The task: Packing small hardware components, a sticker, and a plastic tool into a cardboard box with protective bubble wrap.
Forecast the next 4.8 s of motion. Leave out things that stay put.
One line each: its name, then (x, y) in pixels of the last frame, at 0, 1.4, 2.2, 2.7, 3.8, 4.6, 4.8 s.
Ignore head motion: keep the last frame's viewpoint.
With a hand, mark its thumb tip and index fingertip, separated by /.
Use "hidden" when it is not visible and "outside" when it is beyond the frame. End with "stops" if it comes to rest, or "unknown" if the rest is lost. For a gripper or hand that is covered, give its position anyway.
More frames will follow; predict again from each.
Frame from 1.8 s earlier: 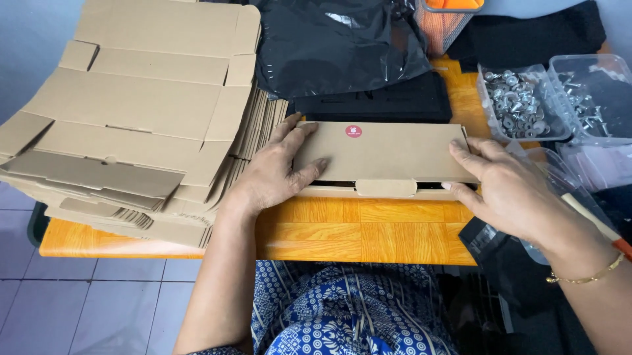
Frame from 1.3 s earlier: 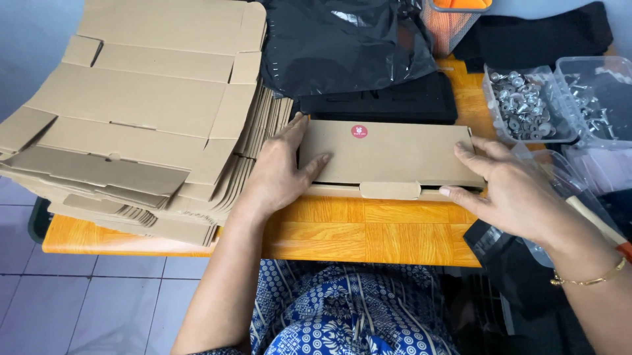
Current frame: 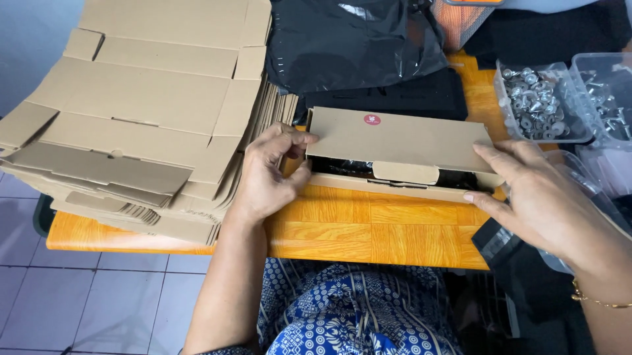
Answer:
left hand: (304, 164)/(315, 141) (312, 161)/(318, 139) (297, 162)/(311, 153) (296, 156)/(305, 141) (374, 182)/(360, 150) (371, 173)/(363, 153) (376, 172)/(360, 157)
right hand: (474, 198)/(479, 140) (500, 194)/(488, 160) (485, 174)/(506, 174) (482, 169)/(508, 181) (425, 194)/(424, 150) (417, 185)/(422, 144) (401, 192)/(411, 176)

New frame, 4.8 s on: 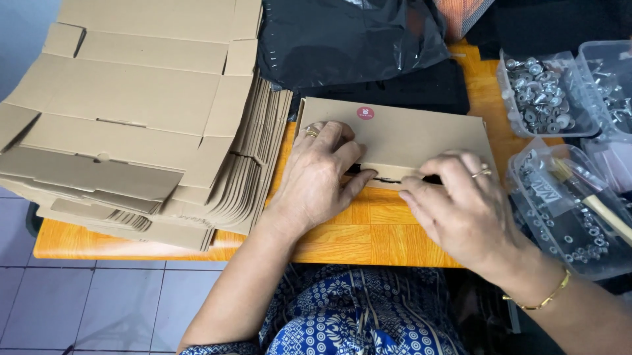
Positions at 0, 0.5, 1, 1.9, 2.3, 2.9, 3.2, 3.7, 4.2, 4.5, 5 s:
left hand: (374, 172)/(357, 156) (377, 177)/(367, 164) (377, 177)/(368, 168) (371, 174)/(365, 171) (369, 179)/(364, 167) (372, 180)/(352, 178) (371, 172)/(365, 160) (368, 167)/(364, 163) (368, 168)/(364, 166) (370, 170)/(363, 167) (376, 174)/(356, 173)
right hand: (401, 192)/(411, 176) (398, 188)/(402, 189) (400, 185)/(401, 188) (379, 200)/(378, 193) (389, 192)/(383, 183) (422, 186)/(412, 160) (422, 177)/(412, 156) (423, 174)/(414, 155) (420, 178)/(412, 159) (423, 177)/(415, 158) (428, 181)/(425, 163)

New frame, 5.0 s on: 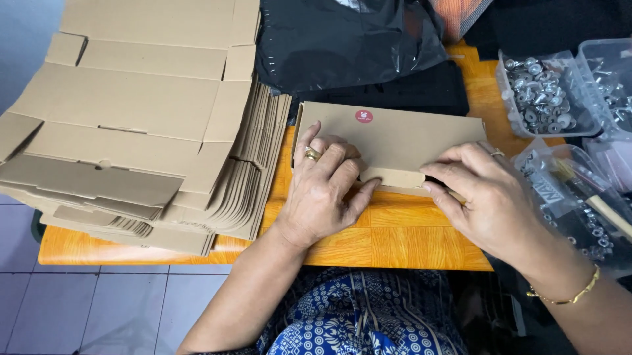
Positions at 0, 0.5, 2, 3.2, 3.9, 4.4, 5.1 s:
left hand: (375, 178)/(355, 176) (378, 175)/(356, 168) (380, 184)/(365, 176) (405, 181)/(398, 161) (404, 178)/(394, 167) (398, 168)/(393, 159) (393, 171)/(400, 156)
right hand: (428, 184)/(424, 165) (418, 196)/(434, 184) (420, 186)/(431, 191) (406, 192)/(409, 191) (417, 189)/(412, 182) (409, 181)/(408, 175) (411, 179)/(418, 174)

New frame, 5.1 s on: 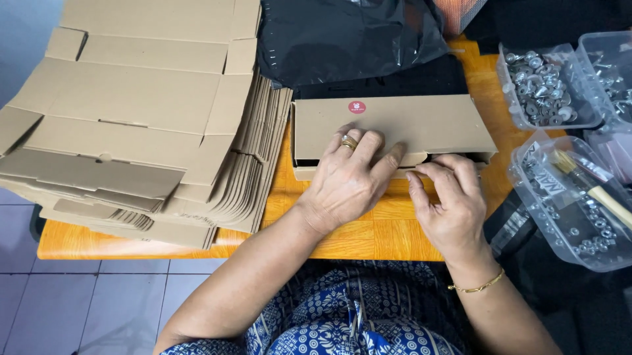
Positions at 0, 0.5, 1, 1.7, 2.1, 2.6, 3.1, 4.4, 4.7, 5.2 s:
left hand: (393, 162)/(400, 148) (397, 157)/(403, 145) (402, 162)/(407, 146) (400, 164)/(402, 151) (401, 165)/(403, 152) (400, 173)/(400, 156) (400, 165)/(404, 160) (352, 176)/(341, 147) (353, 172)/(341, 152) (352, 170)/(342, 161)
right hand: (411, 171)/(418, 166) (412, 169)/(418, 163) (416, 171)/(420, 167) (417, 171)/(421, 169) (418, 174)/(422, 173) (412, 178)/(420, 155) (413, 174)/(418, 155) (412, 170)/(421, 151) (412, 171)/(419, 153) (395, 178)/(394, 160)

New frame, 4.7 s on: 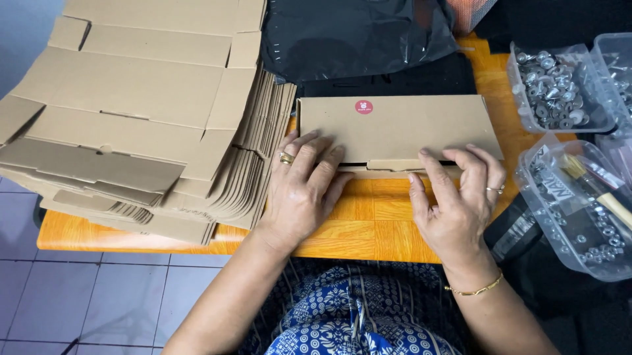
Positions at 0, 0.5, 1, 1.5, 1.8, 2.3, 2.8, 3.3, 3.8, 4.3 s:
left hand: (355, 172)/(343, 151) (354, 170)/(344, 160) (349, 172)/(342, 166) (312, 150)/(301, 136) (332, 161)/(311, 142) (372, 184)/(379, 170) (369, 182)/(377, 171) (366, 179)/(374, 169) (366, 179)/(376, 170) (360, 174)/(376, 160)
right hand: (416, 172)/(423, 155) (398, 179)/(397, 161) (365, 172)/(363, 170) (427, 156)/(438, 135) (415, 163)/(422, 144) (413, 148)/(412, 138) (413, 154)/(413, 139) (411, 160)/(415, 141) (424, 157)/(430, 145) (445, 157)/(451, 147)

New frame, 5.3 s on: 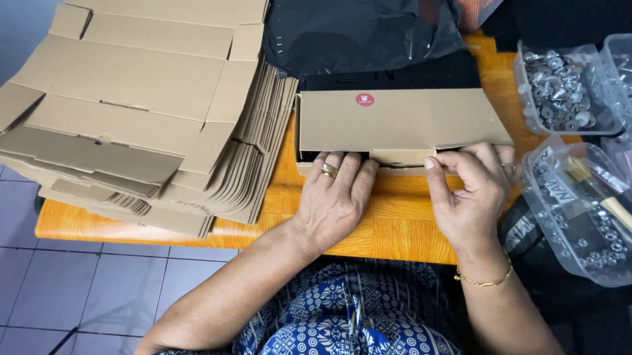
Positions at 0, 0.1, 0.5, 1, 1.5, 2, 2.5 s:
left hand: (360, 169)/(373, 157) (359, 170)/(373, 158) (363, 174)/(374, 158) (374, 175)/(381, 154) (378, 164)/(382, 141) (375, 165)/(383, 147) (373, 166)/(382, 152)
right hand: (430, 157)/(435, 165) (430, 157)/(435, 164) (431, 156)/(436, 162) (429, 154)/(437, 159) (413, 166)/(427, 165) (403, 169)/(414, 167) (400, 166)/(413, 162)

